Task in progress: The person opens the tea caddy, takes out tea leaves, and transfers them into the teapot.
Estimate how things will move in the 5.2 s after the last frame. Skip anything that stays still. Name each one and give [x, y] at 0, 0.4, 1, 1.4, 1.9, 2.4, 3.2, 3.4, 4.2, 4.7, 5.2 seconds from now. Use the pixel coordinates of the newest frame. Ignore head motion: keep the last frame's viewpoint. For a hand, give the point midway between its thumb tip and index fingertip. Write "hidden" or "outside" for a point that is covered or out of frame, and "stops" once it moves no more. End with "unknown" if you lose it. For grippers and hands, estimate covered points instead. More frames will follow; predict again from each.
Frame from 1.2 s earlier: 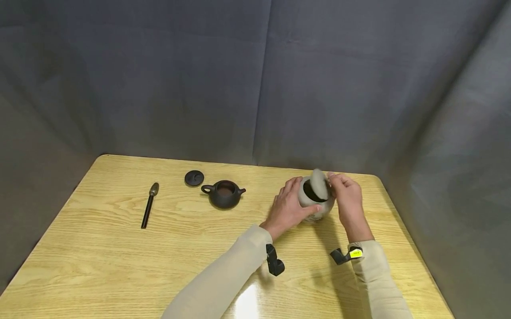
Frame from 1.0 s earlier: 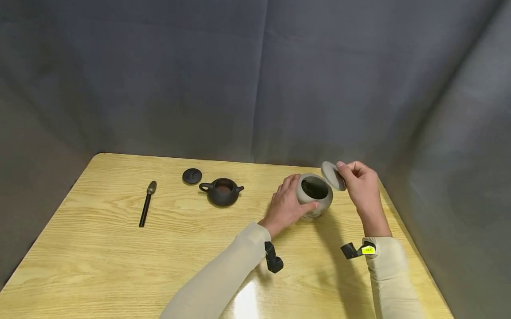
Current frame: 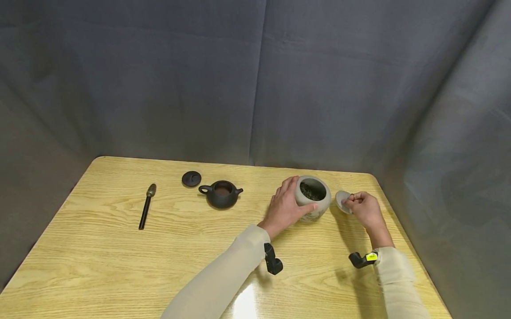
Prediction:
black-handled tea scoop: [147, 206] [147, 206] [147, 206] [147, 206] [147, 206] [147, 206] [147, 206] [148, 205] [136, 198] [161, 176] [205, 174]
left hand: [306, 188] [306, 188] [306, 188] [304, 192] [280, 209] [244, 208] [153, 204] [153, 211] [136, 205] [157, 184] [194, 179]
right hand: [341, 199] [338, 201] [341, 193] [340, 191] [329, 192] [318, 192] stops

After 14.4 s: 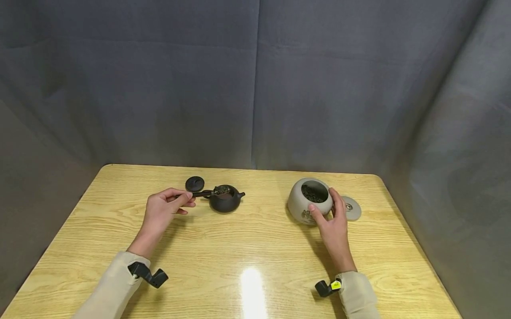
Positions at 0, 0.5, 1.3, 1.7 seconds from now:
black-handled tea scoop: hidden [204, 194] [211, 191] [215, 185]

